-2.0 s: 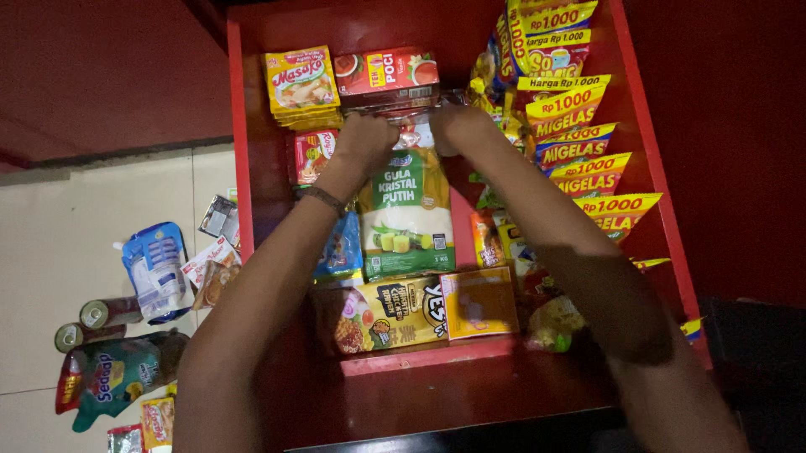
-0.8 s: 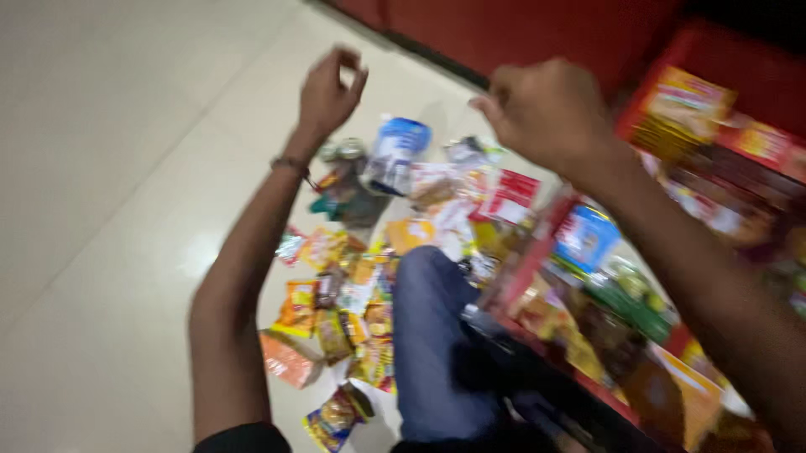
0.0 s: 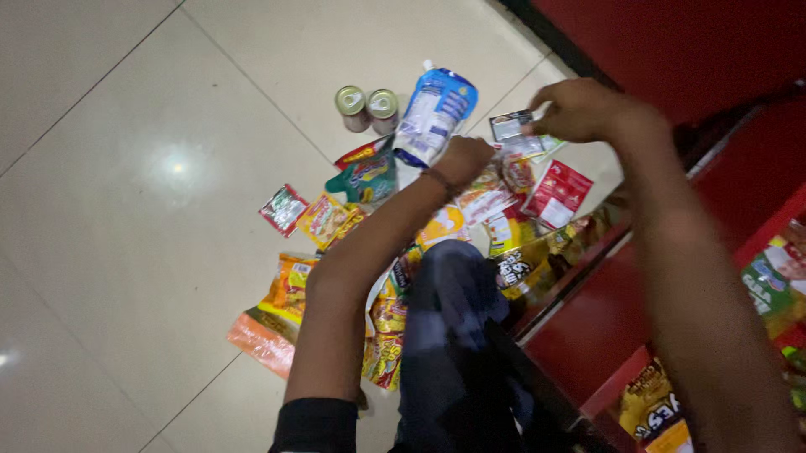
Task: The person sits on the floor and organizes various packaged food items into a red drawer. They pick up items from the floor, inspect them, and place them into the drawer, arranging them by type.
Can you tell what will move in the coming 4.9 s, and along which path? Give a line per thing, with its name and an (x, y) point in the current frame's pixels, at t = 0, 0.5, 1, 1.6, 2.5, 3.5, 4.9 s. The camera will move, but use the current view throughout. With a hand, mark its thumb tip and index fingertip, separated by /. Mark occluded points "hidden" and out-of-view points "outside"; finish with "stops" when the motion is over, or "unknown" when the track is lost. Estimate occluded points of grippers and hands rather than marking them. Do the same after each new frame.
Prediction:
white Rasa Masa nasi goreng packet: (485, 182) (476, 176) (502, 129) outside outside outside outside
left hand: (483, 163)/(484, 158) (460, 185)/(463, 165) (484, 149)/(480, 138) outside outside outside unknown
right hand: (532, 133)/(539, 112) (510, 141)/(519, 118) (522, 130)/(531, 102) outside outside outside outside

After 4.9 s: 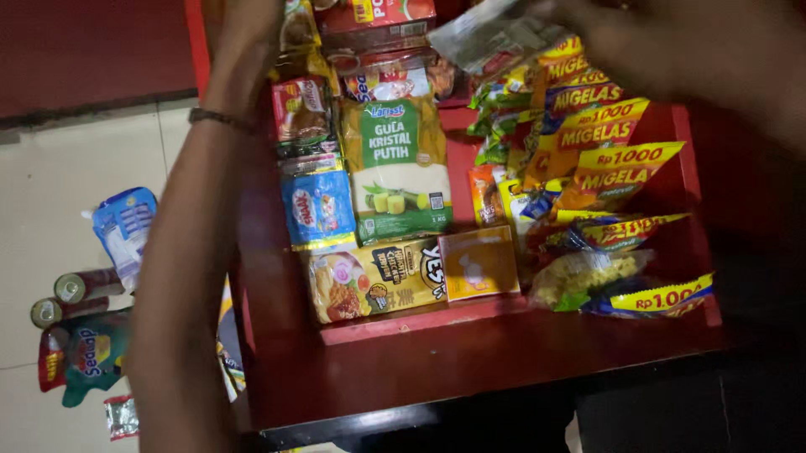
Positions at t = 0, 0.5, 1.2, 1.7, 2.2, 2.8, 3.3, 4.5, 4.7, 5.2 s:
white Rasa Masa nasi goreng packet: (491, 31) (463, 156) (463, 120) (450, 118) (447, 141) (443, 109) (423, 103) (418, 169) stops
right hand: (551, 27)/(555, 18) (462, 147)/(455, 132) (455, 187)/(463, 119) (451, 202)/(453, 148) (453, 225)/(460, 205) (431, 150)/(430, 142) (430, 149)/(426, 142) (444, 58)/(419, 13) (399, 62)/(367, 18) (150, 169)/(169, 144)

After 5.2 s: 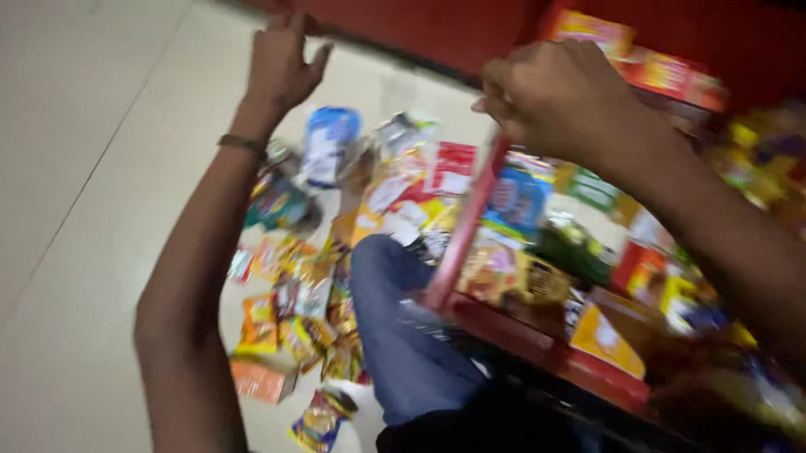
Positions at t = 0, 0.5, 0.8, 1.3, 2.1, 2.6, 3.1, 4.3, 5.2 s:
white Rasa Masa nasi goreng packet: (387, 184) (387, 184) (366, 172) (398, 45) (768, 154) (744, 184) (738, 203) (731, 203) (669, 274)
left hand: (330, 49)/(319, 33) (327, 128)/(322, 117) (359, 154)/(359, 151) (381, 21)/(405, 14) (704, 83)/(715, 99) (740, 177)/(733, 158) (715, 195)/(757, 170) (652, 144)/(690, 104) (655, 266)/(662, 254)
right hand: (484, 108)/(508, 96) (374, 126)/(372, 110) (382, 107)/(385, 88) (467, 106)/(477, 60) (777, 181)/(797, 148) (803, 189)/outside (774, 220)/(791, 176) (698, 259)/(712, 231) (636, 374)/(641, 341)

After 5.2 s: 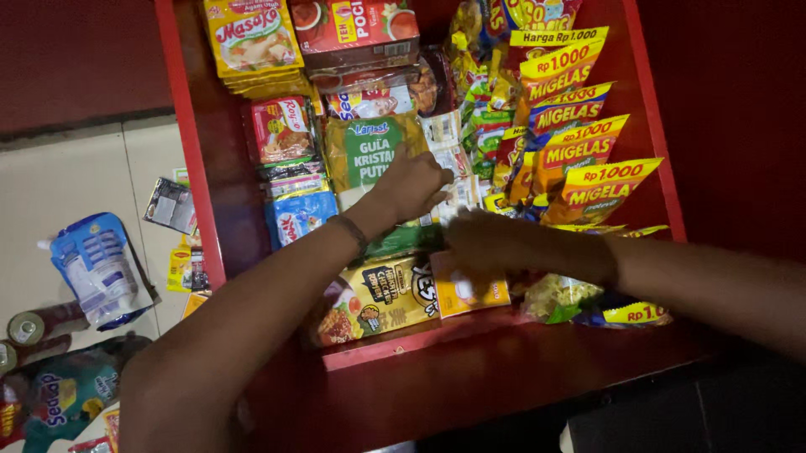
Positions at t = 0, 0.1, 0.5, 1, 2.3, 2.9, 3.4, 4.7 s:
white Rasa Masa nasi goreng packet: (460, 198) (462, 197) (466, 197) (438, 195) (410, 199) stops
red Teh Poci tea box: (354, 23) (354, 23) (354, 23) (354, 23) (354, 23) (289, 27) (296, 31) (282, 31)
left hand: (446, 198)/(446, 185) (451, 193)/(447, 188) (440, 184)/(438, 189) (449, 234)/(442, 187) (300, 73)/(294, 71) (282, 60)/(275, 30) (273, 52)/(274, 32) (215, 90)/(230, 23)
right hand: (483, 293)/(474, 262) (482, 298)/(468, 270) (479, 289)/(461, 269) (477, 186)/(450, 165) (393, 144)/(384, 128) (388, 75)/(369, 70) (363, 48)/(353, 40) outside/(363, 16)

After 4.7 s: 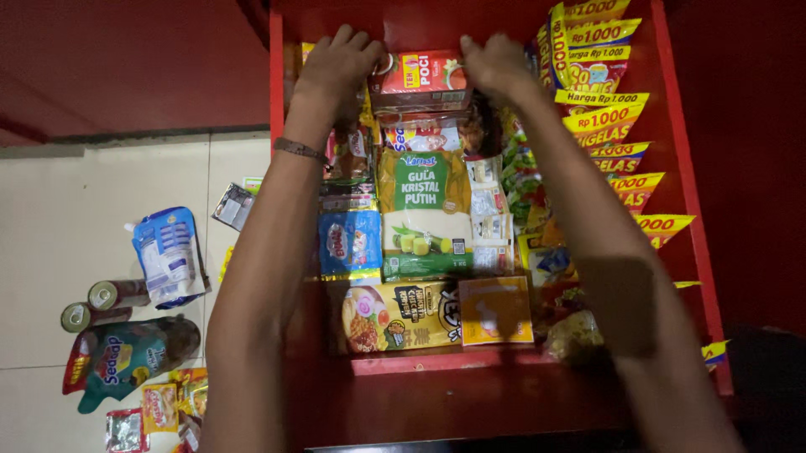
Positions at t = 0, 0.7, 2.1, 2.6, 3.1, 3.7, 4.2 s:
orange Teh Tjap Solo tea packet: hidden hidden (248, 265) (160, 144) (512, 124) (553, 205) (554, 171)
red Teh Poci tea box: (418, 73) (410, 78) hidden (442, 88) stops
left hand: (347, 111)/(376, 61) (357, 123)/(386, 43) (250, 270)/(236, 263) (150, 158)/(158, 138) (482, 118)/(479, 67) (530, 198)/(539, 184) (532, 156)/(535, 152)
right hand: (463, 46)/(482, 69) (442, 68)/(463, 82) (234, 196)/(234, 177) (230, 150)/(246, 145) (551, 103)/(542, 66) (572, 181)/(567, 169) (586, 165)/(593, 137)

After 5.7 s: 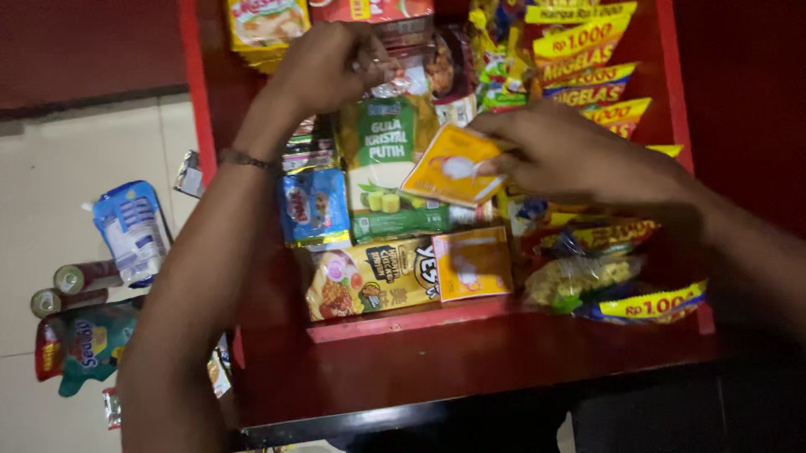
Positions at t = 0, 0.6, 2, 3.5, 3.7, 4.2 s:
orange Teh Tjap Solo tea packet: (458, 166) (478, 263) (481, 272) (428, 288) stops
left hand: (385, 79)/(379, 66) (397, 102)/(392, 95) (469, 237)/(464, 231) (328, 86)/(321, 70) (295, 59)/(277, 34) (282, 80)/(282, 55)
right hand: (484, 173)/(474, 143) (468, 261)/(477, 236) (480, 254)/(487, 238) (410, 48)/(392, 19) (405, 25)/(395, 3) (399, 58)/(385, 26)

